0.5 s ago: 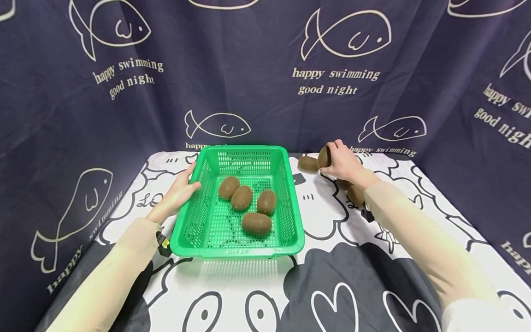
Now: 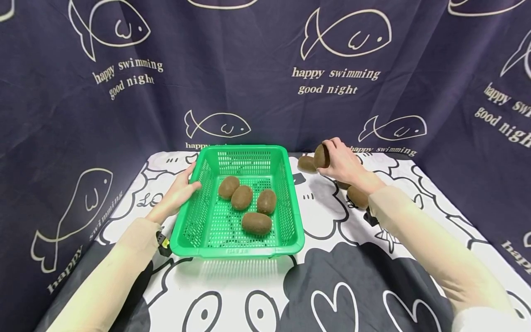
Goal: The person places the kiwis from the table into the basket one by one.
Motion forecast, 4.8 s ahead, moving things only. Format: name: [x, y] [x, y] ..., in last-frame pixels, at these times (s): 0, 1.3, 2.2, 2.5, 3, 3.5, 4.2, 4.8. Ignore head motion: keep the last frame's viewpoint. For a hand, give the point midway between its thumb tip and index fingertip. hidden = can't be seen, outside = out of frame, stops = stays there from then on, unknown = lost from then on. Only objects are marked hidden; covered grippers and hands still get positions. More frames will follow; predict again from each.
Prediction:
brown kiwi: [322, 157] [285, 163] [258, 187] [256, 189] [220, 234] stops
right hand: [326, 157] [287, 164] [260, 188] [256, 191] [255, 182] [300, 151] [313, 166] [317, 166]

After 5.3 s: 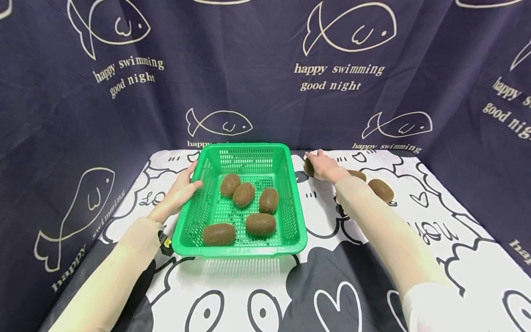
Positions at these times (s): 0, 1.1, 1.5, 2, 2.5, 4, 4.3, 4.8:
brown kiwi: [309, 166] [315, 169] [317, 168] [321, 157] [317, 152] [274, 168] [265, 178] [244, 211]
right hand: [316, 163] [326, 171] [327, 169] [330, 158] [324, 153] [279, 169] [269, 179] [259, 185]

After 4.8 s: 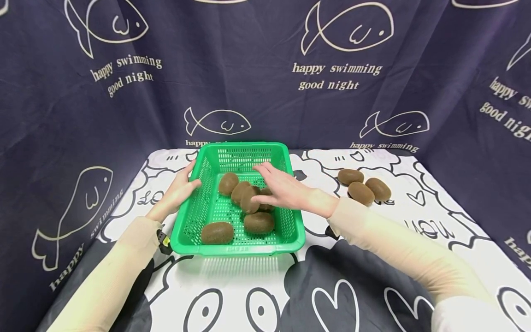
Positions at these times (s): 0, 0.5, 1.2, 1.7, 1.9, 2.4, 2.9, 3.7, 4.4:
brown kiwi: [361, 193] [361, 193] [361, 193] [357, 192] [357, 191] [352, 194] [351, 196] [350, 195] [343, 174]
right hand: [257, 184] [294, 158] [349, 172] [363, 193] [365, 195] [359, 195] [358, 196] [358, 197] [350, 177]

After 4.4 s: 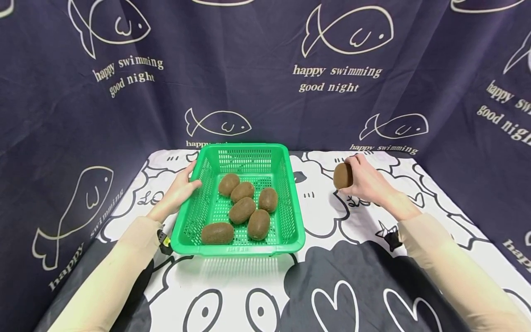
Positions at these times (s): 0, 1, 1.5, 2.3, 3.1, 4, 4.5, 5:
brown kiwi: [343, 175] [316, 169] [300, 167] [283, 190] [272, 226] stops
brown kiwi: [350, 178] [350, 178] [350, 178] [350, 178] hidden [345, 179] [343, 181] [341, 187]
right hand: [350, 178] [321, 171] [305, 169] [286, 192] [322, 161] [353, 177] [347, 180] [350, 186]

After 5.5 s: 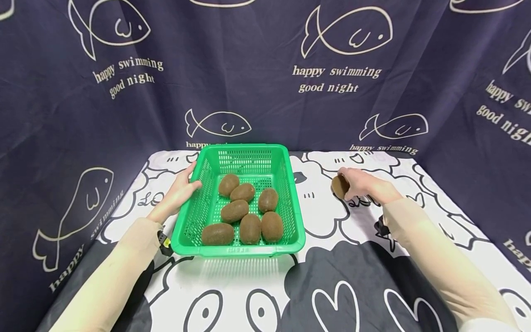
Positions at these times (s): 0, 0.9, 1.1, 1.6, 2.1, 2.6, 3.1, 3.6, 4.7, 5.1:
brown kiwi: [339, 187] [338, 181] [337, 173] [331, 165] [324, 162] [314, 160] [302, 161] [287, 169] [252, 202] [252, 202]
right hand: [349, 188] [345, 182] [344, 174] [338, 166] [330, 165] [320, 162] [307, 163] [290, 170] [290, 167] [340, 158]

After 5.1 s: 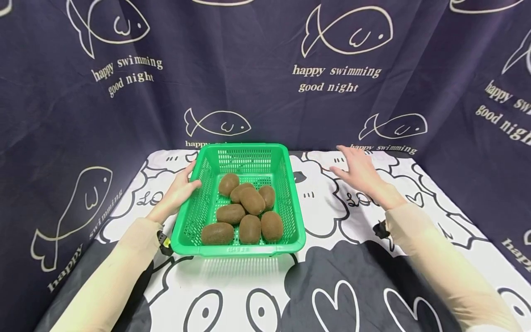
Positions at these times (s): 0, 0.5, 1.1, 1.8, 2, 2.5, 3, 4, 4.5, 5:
brown kiwi: [376, 190] [375, 191] [370, 191] [363, 185] [359, 180] [350, 169] [340, 165] [311, 158] [293, 157] [278, 165]
right hand: [340, 157] [371, 182] [382, 192] [371, 185] [366, 180] [356, 169] [347, 166] [316, 159] [297, 158] [282, 165]

